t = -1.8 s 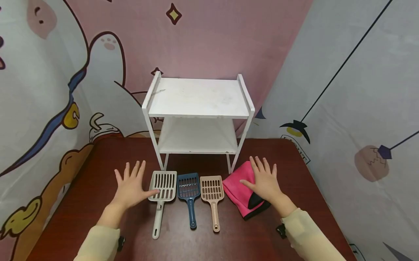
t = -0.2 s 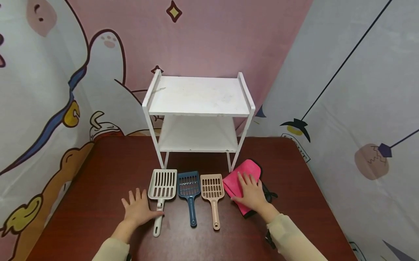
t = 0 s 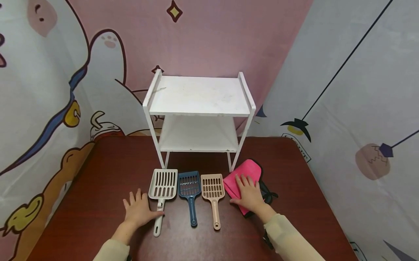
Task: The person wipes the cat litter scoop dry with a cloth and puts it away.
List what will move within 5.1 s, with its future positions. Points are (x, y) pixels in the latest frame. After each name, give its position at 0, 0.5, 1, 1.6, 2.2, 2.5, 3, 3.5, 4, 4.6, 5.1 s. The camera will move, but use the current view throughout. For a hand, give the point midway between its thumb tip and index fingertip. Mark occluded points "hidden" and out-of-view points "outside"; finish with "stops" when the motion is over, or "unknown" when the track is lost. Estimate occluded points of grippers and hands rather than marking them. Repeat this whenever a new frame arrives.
white litter scoop: (162, 193) (161, 193) (159, 190) (153, 191) (162, 191) (170, 187) (185, 185) (198, 182) (200, 182) (197, 184) (206, 182)
pink cloth with black trim: (245, 184) (247, 181) (247, 179) (252, 183) (255, 179) (256, 179) (253, 177) (246, 175) (229, 188) (224, 191) (230, 196)
left hand: (158, 205) (161, 210) (156, 208) (148, 205) (153, 201) (161, 197) (177, 193) (190, 188) (199, 188) (201, 187) (203, 187)
right hand: (238, 188) (240, 187) (246, 181) (257, 171) (263, 164) (263, 163) (260, 161) (248, 159) (222, 176) (213, 180) (223, 183)

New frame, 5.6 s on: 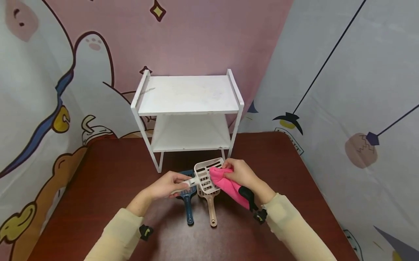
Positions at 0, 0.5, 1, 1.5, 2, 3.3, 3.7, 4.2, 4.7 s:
white litter scoop: (201, 179) (199, 176) (198, 180) (199, 181) (201, 188) (198, 179) (200, 184) (200, 175) (197, 175)
pink cloth with black trim: (231, 187) (223, 172) (225, 178) (239, 182) (229, 174) (251, 174) (234, 181) (239, 182) (236, 178)
right hand: (228, 173) (220, 171) (216, 180) (238, 167) (209, 172) (244, 158) (226, 165) (230, 167) (229, 161)

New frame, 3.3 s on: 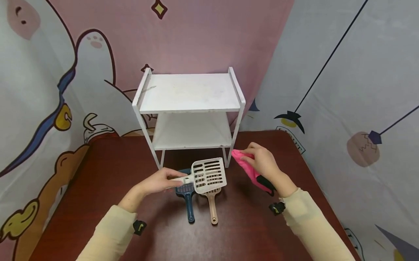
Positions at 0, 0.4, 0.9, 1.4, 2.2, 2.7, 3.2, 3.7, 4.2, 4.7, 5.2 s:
white litter scoop: (199, 178) (202, 183) (201, 173) (198, 173) (204, 176) (203, 181) (206, 184) (200, 177) (196, 167) (196, 161) (189, 133)
pink cloth with black trim: (252, 173) (235, 179) (240, 180) (237, 177) (228, 185) (248, 174) (231, 183) (256, 181) (249, 175) (251, 177) (252, 178)
left hand: (189, 181) (194, 184) (193, 178) (189, 184) (198, 182) (193, 183) (197, 182) (189, 183) (185, 173) (181, 173) (176, 151)
right hand: (245, 156) (227, 164) (231, 165) (230, 160) (220, 165) (243, 153) (221, 164) (249, 163) (252, 156) stops

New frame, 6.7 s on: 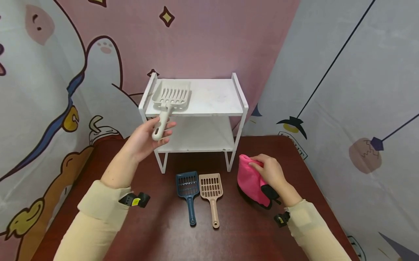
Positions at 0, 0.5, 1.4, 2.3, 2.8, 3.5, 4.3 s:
white litter scoop: (169, 104) (169, 101) (166, 92) (167, 87) stops
left hand: (169, 117) (172, 126) (174, 117) (174, 138) (181, 180) (188, 202) (193, 203)

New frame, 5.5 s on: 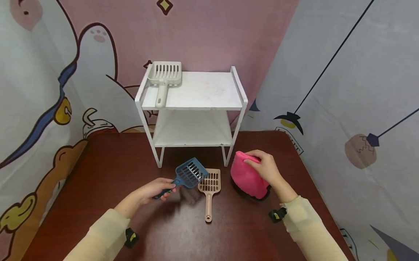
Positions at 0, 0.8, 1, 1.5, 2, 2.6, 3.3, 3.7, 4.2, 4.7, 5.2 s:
blue litter scoop: (185, 178) (203, 179) (201, 178) (204, 181) (206, 179) (206, 179) (206, 179) (209, 179) (202, 178) (201, 175) (202, 175)
pink cloth with black trim: (248, 176) (237, 186) (232, 186) (232, 193) (238, 186) (239, 179) (235, 180) (240, 184) (247, 177) (230, 177) (242, 183)
left hand: (182, 188) (200, 186) (202, 184) (203, 186) (200, 183) (200, 183) (205, 182) (204, 182) (194, 182) (200, 180) (196, 178)
right hand: (249, 158) (225, 167) (217, 176) (216, 188) (230, 180) (228, 160) (218, 169) (226, 167) (236, 157) (211, 178) (231, 171)

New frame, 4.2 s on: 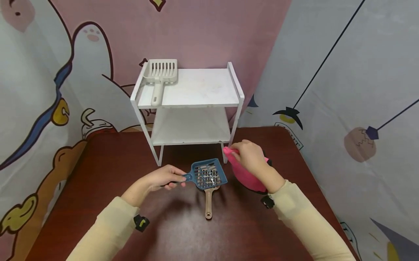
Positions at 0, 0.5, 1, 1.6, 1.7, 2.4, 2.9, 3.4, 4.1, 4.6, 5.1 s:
blue litter scoop: (200, 176) (199, 173) (200, 172) (203, 173) (204, 173) (201, 166) (200, 168) (200, 168) (204, 179) (203, 177) (205, 168)
pink cloth with black trim: (245, 174) (228, 174) (240, 180) (242, 174) (237, 177) (245, 181) (231, 181) (229, 183) (239, 177) (239, 181) (256, 184)
left hand: (192, 180) (198, 178) (194, 176) (193, 178) (195, 179) (192, 172) (195, 173) (196, 171) (197, 180) (196, 176) (194, 173)
right hand: (234, 154) (209, 176) (229, 168) (234, 153) (226, 157) (231, 159) (213, 158) (214, 162) (228, 155) (228, 161) (248, 163)

